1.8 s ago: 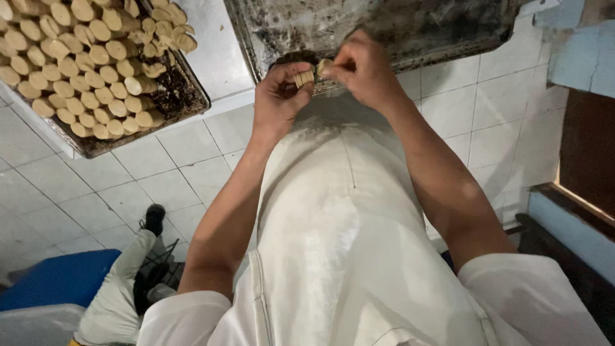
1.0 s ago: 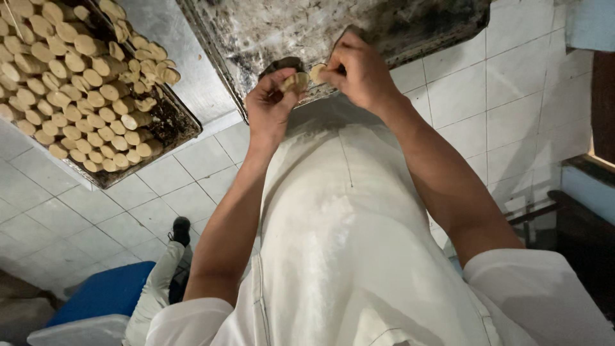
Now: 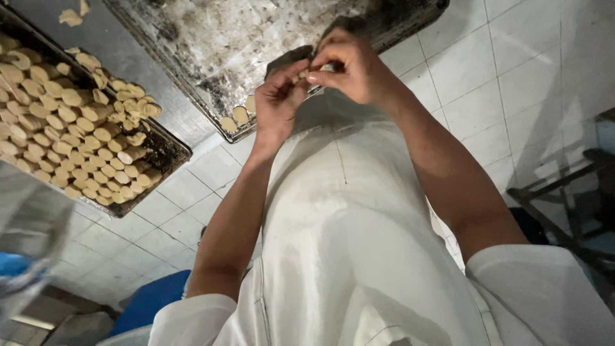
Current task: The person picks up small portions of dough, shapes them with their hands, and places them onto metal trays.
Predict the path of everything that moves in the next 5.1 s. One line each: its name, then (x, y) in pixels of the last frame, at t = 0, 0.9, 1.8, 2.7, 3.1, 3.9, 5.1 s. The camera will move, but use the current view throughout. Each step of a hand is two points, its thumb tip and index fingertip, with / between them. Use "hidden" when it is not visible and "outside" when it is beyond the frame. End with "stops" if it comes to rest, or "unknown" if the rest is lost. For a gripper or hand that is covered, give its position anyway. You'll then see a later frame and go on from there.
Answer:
stack of dough slices: (303, 75) (326, 62) (333, 58) (309, 64) (314, 65) hidden hidden
round dough slice: hidden hidden hidden hidden hidden (371, 36) outside
left hand: (307, 82)/(306, 64) (331, 71)/(331, 50) (334, 67)/(340, 35) (311, 74)/(308, 75) (314, 75)/(312, 75) (357, 76)/(358, 64) (163, 162)/(139, 164)
right hand: (317, 78)/(324, 68) (337, 64)/(345, 57) (362, 46)/(371, 33) (328, 57)/(332, 48) (331, 60)/(341, 57) (376, 37)/(395, 40) (299, 62)/(288, 30)

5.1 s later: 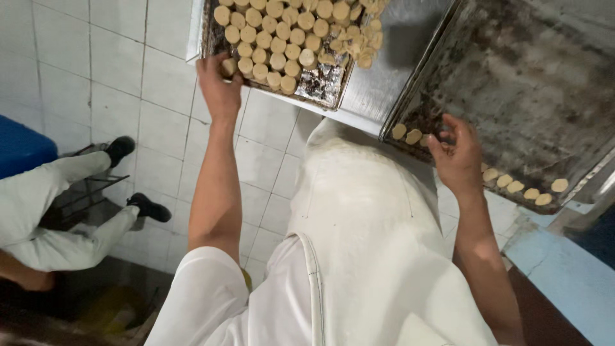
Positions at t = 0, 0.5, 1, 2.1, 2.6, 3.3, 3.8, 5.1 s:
stack of dough slices: (228, 66) (396, 111) (405, 119) (415, 126) (419, 123) (422, 128) (430, 127) (448, 142)
left hand: (234, 72)/(220, 52) (400, 123)/(403, 103) (411, 131)/(415, 115) (417, 135)/(425, 123) (421, 134)/(428, 119) (421, 137)/(430, 125) (429, 136)/(441, 122) (444, 151)/(454, 139)
right hand: (432, 136)/(446, 114) (409, 122)/(414, 117) (430, 132)/(437, 132) (442, 134)/(446, 139) (439, 137)/(447, 140) (438, 137)/(446, 134) (443, 136)/(456, 143) (461, 155)/(462, 155)

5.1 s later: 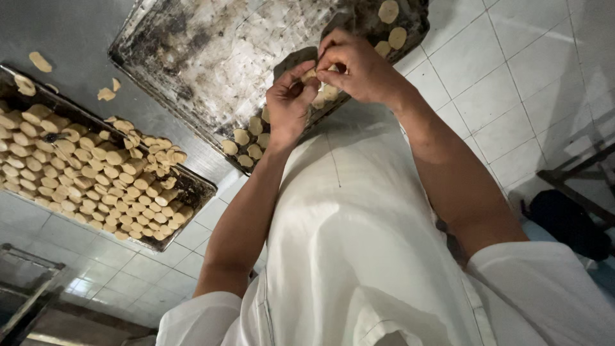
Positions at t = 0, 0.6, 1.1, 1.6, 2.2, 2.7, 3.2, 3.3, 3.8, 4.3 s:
stack of dough slices: (309, 75) (335, 52) (330, 57) (327, 36) (319, 40) (321, 30) (320, 15) (318, 20) (305, 41) (302, 50)
left hand: (315, 85)/(312, 65) (342, 60)/(340, 42) (331, 67)/(332, 65) (331, 46)/(326, 26) (328, 50)/(321, 28) (324, 41)/(319, 28) (319, 32)/(318, 28) (318, 50)/(325, 37) (311, 50)/(304, 25) (307, 59)/(303, 62)
right hand: (321, 79)/(324, 74) (369, 30)/(376, 28) (356, 39)/(368, 36) (353, 3)/(356, 9) (327, 36)/(333, 36) (349, 13)/(355, 13) outside (354, 23)/(364, 16) (340, 15)/(346, 9) (316, 38)/(330, 31)

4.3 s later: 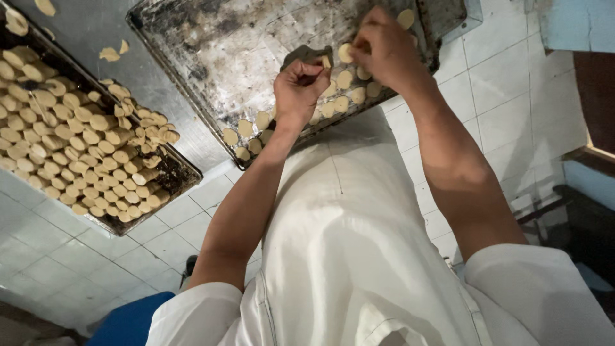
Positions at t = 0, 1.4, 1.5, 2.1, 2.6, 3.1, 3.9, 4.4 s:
stack of dough slices: hidden hidden hidden hidden hidden (174, 172) (326, 62) (317, 72)
left hand: (328, 71)/(323, 72) (323, 68)/(324, 66) (322, 72)/(323, 68) (348, 65)/(352, 56) (292, 88)/(287, 91) (192, 174)/(151, 173) (340, 68)/(330, 45) (328, 79)/(321, 60)
right hand: (341, 55)/(355, 52) (337, 51)/(339, 50) (350, 37)/(348, 37) (389, 11)/(398, 3) (328, 61)/(328, 49) (292, 65)/(287, 46) (342, 59)/(345, 55) (339, 66)/(346, 55)

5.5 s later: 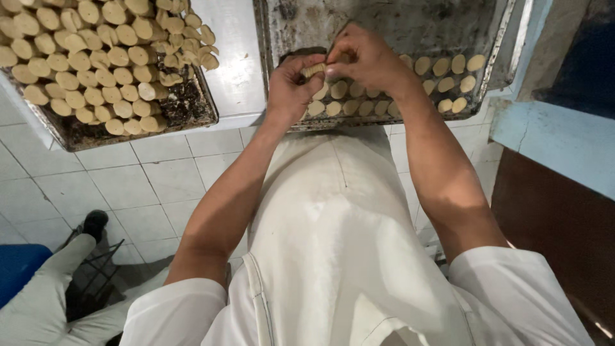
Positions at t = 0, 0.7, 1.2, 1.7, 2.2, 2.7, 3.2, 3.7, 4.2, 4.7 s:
stack of dough slices: (313, 70) (299, 63) (292, 58) (288, 47) (292, 41) (300, 44) (307, 40) (313, 37) (314, 34) (328, 37)
left hand: (322, 79)/(323, 61) (310, 70)/(306, 54) (301, 68)/(298, 50) (296, 55)/(294, 36) (299, 51)/(299, 35) (304, 52)/(305, 39) (306, 49)/(299, 39) (305, 43)/(300, 44) (306, 38)/(302, 39) (325, 46)/(319, 44)
right hand: (331, 71)/(339, 62) (316, 65)/(321, 60) (308, 59)/(314, 54) (303, 49)/(307, 46) (312, 43)/(325, 38) (314, 47)/(322, 44) (325, 45)/(337, 43) (341, 42)/(349, 41) (338, 38)/(347, 40) (349, 41)/(359, 40)

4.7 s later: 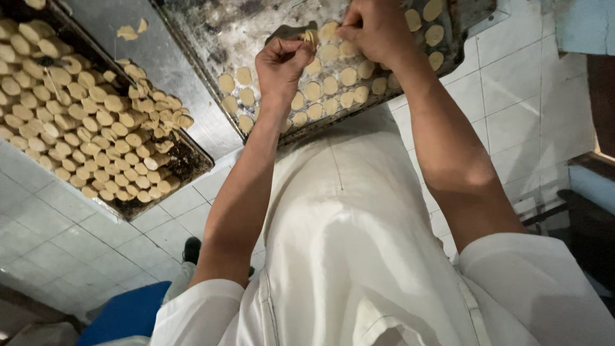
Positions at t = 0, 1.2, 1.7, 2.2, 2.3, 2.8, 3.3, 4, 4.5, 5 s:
stack of dough slices: (309, 37) (370, 23) hidden hidden hidden hidden hidden hidden hidden hidden
stack of dough slices: hidden hidden hidden hidden hidden (156, 166) (334, 42) (333, 39) (338, 31) (342, 11)
left hand: (310, 47)/(304, 47) (362, 34)/(360, 25) (346, 25)/(346, 23) (142, 158)/(110, 155) (150, 170)/(113, 173) (170, 161)/(145, 165) (348, 47)/(340, 22) (343, 48)/(341, 29) (349, 42)/(347, 23) (352, 19)/(349, 0)
right hand: (332, 31)/(342, 26) (373, 27)/(377, 29) (364, 24)/(369, 23) (390, 26)/(394, 25) (387, 29)/(390, 28) (398, 7)/(401, 3) (352, 45)/(355, 37) (350, 39)/(354, 29) (356, 29)/(368, 23) (360, 7)/(371, 5)

